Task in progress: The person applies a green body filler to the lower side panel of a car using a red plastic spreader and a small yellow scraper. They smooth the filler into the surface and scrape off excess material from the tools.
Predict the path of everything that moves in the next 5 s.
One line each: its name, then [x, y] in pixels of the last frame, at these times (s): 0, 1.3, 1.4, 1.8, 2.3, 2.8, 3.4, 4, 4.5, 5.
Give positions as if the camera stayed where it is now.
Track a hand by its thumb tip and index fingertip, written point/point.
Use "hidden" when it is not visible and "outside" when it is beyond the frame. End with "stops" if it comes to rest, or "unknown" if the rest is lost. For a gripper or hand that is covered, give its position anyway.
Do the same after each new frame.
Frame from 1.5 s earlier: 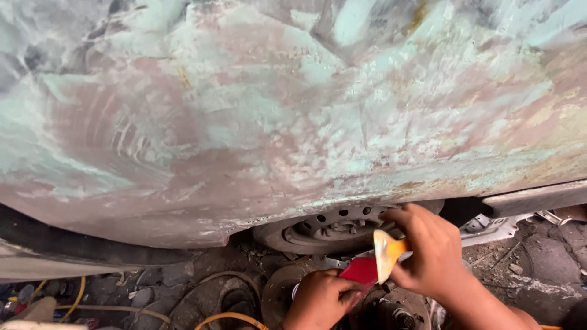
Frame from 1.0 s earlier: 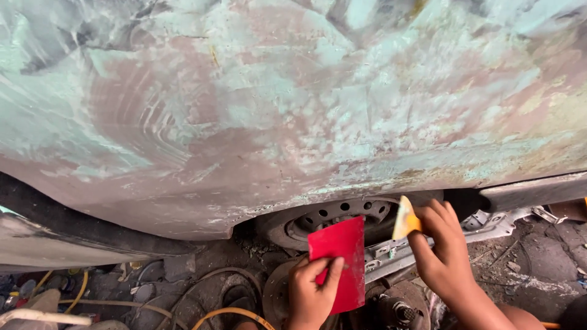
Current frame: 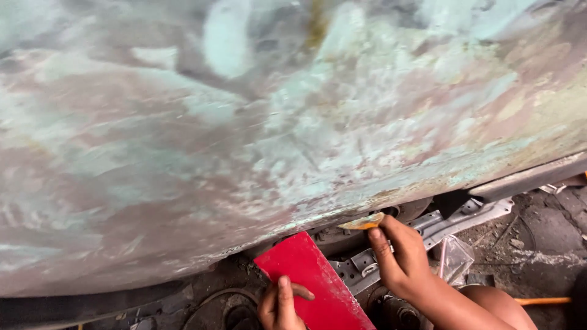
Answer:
red plastic spreader: [314, 286] [308, 281] [308, 281] [309, 278] [310, 277] [313, 275] [315, 272] stops
small yellow scraper: [368, 224] [333, 288] [330, 293] [330, 289] [332, 289] [336, 288] stops
left hand: [282, 279]/[309, 297] [329, 299]/[316, 288] [329, 297]/[320, 288] [324, 291]/[314, 281] [326, 289]/[321, 278] [328, 288]/[319, 276] [328, 284]/[320, 273] [325, 285]/[319, 274] [328, 284]/[320, 272] [331, 282]/[320, 269]
right hand: [374, 232]/[363, 228] [340, 295]/[346, 292] [337, 301]/[332, 286] [339, 294]/[351, 292] [340, 295]/[347, 289] [345, 292]/[355, 290] [348, 287]/[358, 288] [348, 288]/[355, 287] [347, 290]/[356, 290] [346, 291]/[358, 292]

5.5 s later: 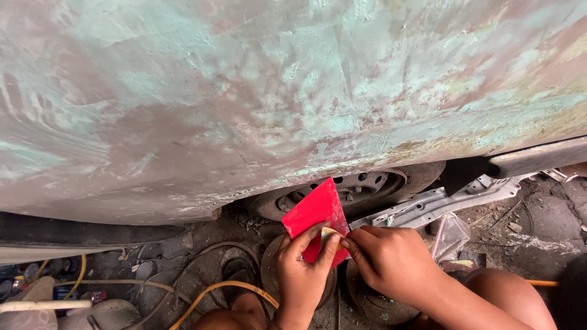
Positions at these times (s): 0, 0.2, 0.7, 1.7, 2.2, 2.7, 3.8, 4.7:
red plastic spreader: [318, 223] [317, 220] [312, 224] [314, 227] [308, 223] [283, 241] [310, 266] [320, 262]
small yellow scraper: [338, 238] [341, 236] [341, 238] [348, 233] [354, 228] [355, 222] [332, 249] [338, 265]
left hand: [334, 238]/[323, 223] [331, 238]/[321, 223] [326, 237]/[321, 227] [325, 238]/[322, 231] [324, 238]/[317, 227] [279, 253]/[288, 234] [315, 275]/[314, 261] [328, 287]/[322, 289]
right hand: [347, 246]/[359, 249] [349, 242]/[361, 245] [351, 242]/[362, 246] [357, 237]/[367, 242] [362, 232]/[367, 234] [363, 234]/[369, 238] [335, 260]/[328, 254] [397, 233]/[395, 224]

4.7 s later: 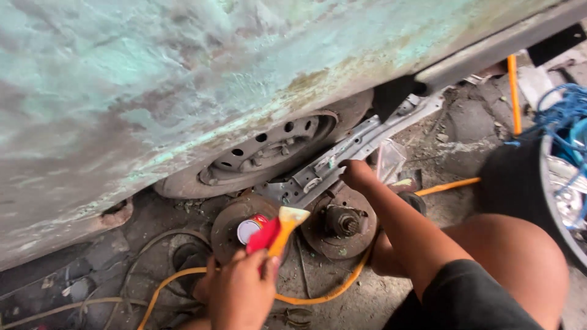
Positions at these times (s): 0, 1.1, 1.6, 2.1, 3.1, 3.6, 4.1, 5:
red plastic spreader: [263, 237] [284, 233] [247, 228] [280, 246] [277, 240] [273, 243] [270, 240] [253, 240]
small yellow scraper: [283, 235] [302, 231] [265, 220] [269, 207] [258, 208] [255, 211] [252, 211] [233, 215]
small scrap of green filler: hidden [335, 166] [319, 196] [286, 234] [280, 217] [290, 224] [302, 204] [309, 196]
left hand: [276, 263]/[271, 264] [287, 256]/[283, 257] [256, 249]/[255, 251] [275, 242]/[279, 237] [268, 238]/[275, 233] [265, 240]/[273, 237] [263, 240]/[268, 235] [245, 243]/[247, 234]
right hand: [342, 177]/[339, 169] [339, 168]/[338, 167] [329, 193]/[331, 198] [302, 233]/[291, 228] [286, 218]/[286, 216] [290, 207]/[307, 228] [287, 213]/[308, 207] [334, 180]/[296, 185]

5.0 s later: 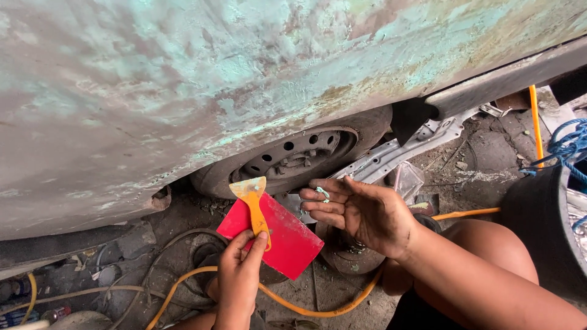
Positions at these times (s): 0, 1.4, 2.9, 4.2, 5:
red plastic spreader: [271, 233] [255, 226] [277, 240] [261, 235] [269, 224]
small yellow scraper: [255, 209] [246, 200] [303, 210] [328, 222] [346, 209]
left hand: [263, 234]/[266, 228] [255, 227]/[261, 232] [285, 246]/[281, 234] [259, 239]/[261, 231] [265, 250]/[245, 217]
right hand: [346, 180]/[313, 184] [324, 226]/[275, 244] [296, 230]/[296, 231] [330, 209]/[322, 241] [322, 224]/[328, 213]

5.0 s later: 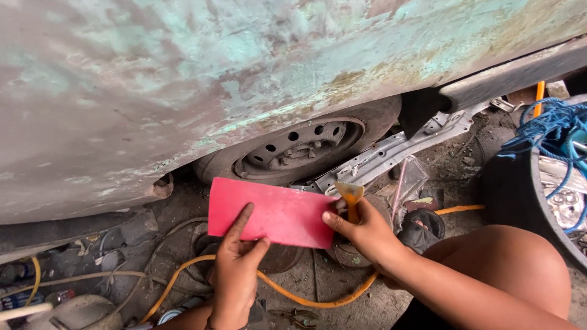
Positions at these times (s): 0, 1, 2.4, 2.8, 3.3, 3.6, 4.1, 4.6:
red plastic spreader: [272, 214] [281, 206] [285, 222] [285, 223] [286, 221] [285, 220] [285, 220] [294, 227]
small yellow scraper: [351, 201] [366, 200] [353, 209] [351, 210] [365, 192] [370, 188] [370, 190] [362, 198]
left hand: [268, 240]/[249, 207] [276, 229]/[273, 223] [286, 238]/[286, 227] [288, 239]/[287, 230] [286, 238]/[286, 230] [284, 237]/[285, 236] [285, 237]/[285, 230] [293, 243]/[293, 230]
right hand: [327, 215]/[333, 204] [339, 212]/[345, 209] [335, 217]/[341, 214] [329, 223]/[334, 215] [339, 200]/[340, 207] [340, 201]/[333, 202] [342, 199]/[349, 204] [330, 215]/[352, 210]

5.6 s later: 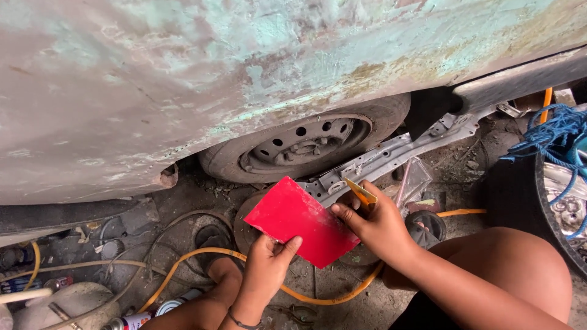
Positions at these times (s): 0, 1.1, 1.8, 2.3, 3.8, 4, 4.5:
red plastic spreader: [302, 222] [293, 221] [294, 220] [293, 220] [299, 217] [303, 213] [310, 211]
small yellow scraper: [364, 196] [353, 199] [366, 189] [365, 190] [364, 183] [369, 172] [371, 162]
left hand: [299, 239]/[297, 229] [294, 239]/[292, 225] [292, 238]/[290, 227] [292, 238]/[290, 225] [297, 235]/[296, 224] [301, 229]/[300, 222] [304, 221]/[297, 224]
right hand: [333, 208]/[351, 208] [326, 212]/[344, 209] [342, 198]/[358, 201] [329, 209]/[338, 210] [343, 193]/[354, 198] [349, 184]/[359, 188] [347, 177]/[362, 177]

